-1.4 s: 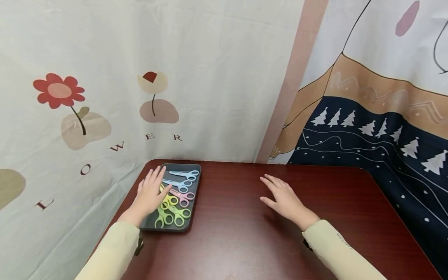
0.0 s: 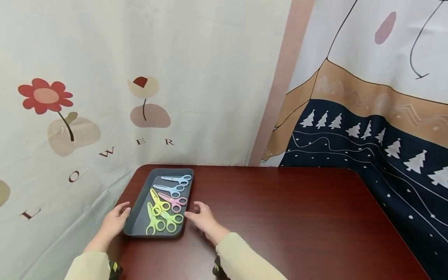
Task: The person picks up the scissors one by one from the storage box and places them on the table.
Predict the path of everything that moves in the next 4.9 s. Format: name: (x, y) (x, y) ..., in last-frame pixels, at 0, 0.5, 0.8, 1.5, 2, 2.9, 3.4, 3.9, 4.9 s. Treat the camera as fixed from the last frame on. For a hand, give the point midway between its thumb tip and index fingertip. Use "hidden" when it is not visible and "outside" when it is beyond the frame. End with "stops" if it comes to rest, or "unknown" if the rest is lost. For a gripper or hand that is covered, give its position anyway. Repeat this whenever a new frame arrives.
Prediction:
dark gray storage tray: (160, 202) (161, 202) (160, 202) (161, 202) (166, 202) (176, 202) (183, 201) (190, 201) (201, 200)
left hand: (121, 206) (124, 210) (125, 211) (125, 212) (131, 212) (142, 211) (149, 211) (157, 210) (169, 209)
right hand: (183, 209) (177, 217) (176, 217) (177, 217) (181, 217) (193, 217) (200, 217) (209, 216) (221, 216)

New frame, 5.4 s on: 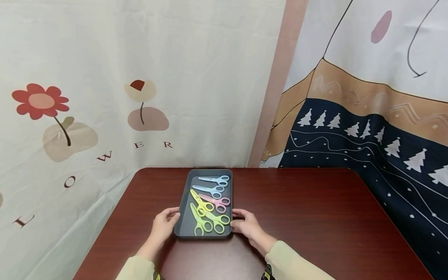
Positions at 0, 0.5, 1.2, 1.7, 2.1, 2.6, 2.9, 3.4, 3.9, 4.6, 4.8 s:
dark gray storage tray: (205, 203) (210, 203) (217, 203) (223, 204) (227, 203) (234, 203) (237, 203) (242, 203) (249, 203) stops
left hand: (173, 212) (178, 212) (184, 212) (190, 212) (195, 212) (201, 212) (205, 212) (211, 212) (216, 211) stops
right hand: (225, 218) (230, 219) (236, 218) (243, 219) (248, 219) (255, 218) (258, 218) (265, 218) (270, 218) stops

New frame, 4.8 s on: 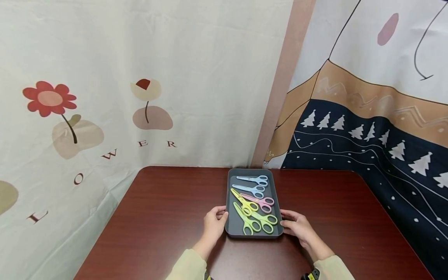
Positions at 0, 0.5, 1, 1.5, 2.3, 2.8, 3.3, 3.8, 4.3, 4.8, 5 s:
yellow scissors: (244, 202) (244, 202) (244, 202) (244, 202) (243, 201) (244, 201) (244, 200) (251, 197) (258, 195) (262, 193) (265, 192)
right hand: (274, 218) (270, 208) (245, 201) (235, 204) (238, 211) (238, 210) (239, 209) (247, 204) (252, 202) (257, 199) (259, 198)

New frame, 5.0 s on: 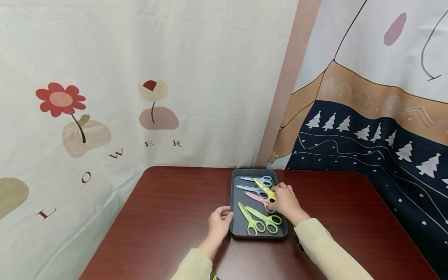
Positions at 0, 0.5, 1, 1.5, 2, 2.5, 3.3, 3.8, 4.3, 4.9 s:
yellow scissors: (270, 192) (275, 190) (281, 188) (286, 188) (290, 191) (294, 193) stops
right hand: (263, 199) (269, 197) (275, 195) (280, 195) (285, 197) (289, 199) stops

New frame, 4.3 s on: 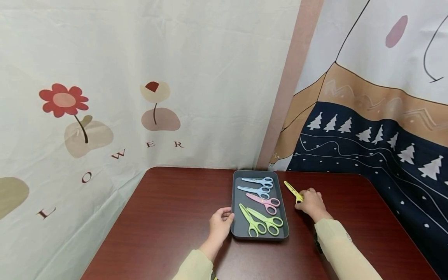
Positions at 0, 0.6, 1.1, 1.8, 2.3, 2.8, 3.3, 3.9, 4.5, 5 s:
right hand: (293, 202) (293, 200) (292, 199) (292, 199) (289, 195) (277, 188) (262, 193) (255, 205) (259, 209) (260, 209)

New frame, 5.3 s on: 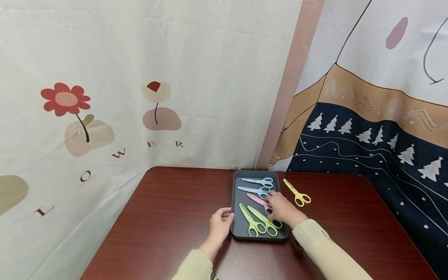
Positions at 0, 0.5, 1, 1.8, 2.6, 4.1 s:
pink scissors: (263, 202) (264, 202) (264, 200) (269, 194) (278, 190) (294, 190)
right hand: (260, 211) (261, 210) (260, 207) (265, 202) (274, 198) (290, 196)

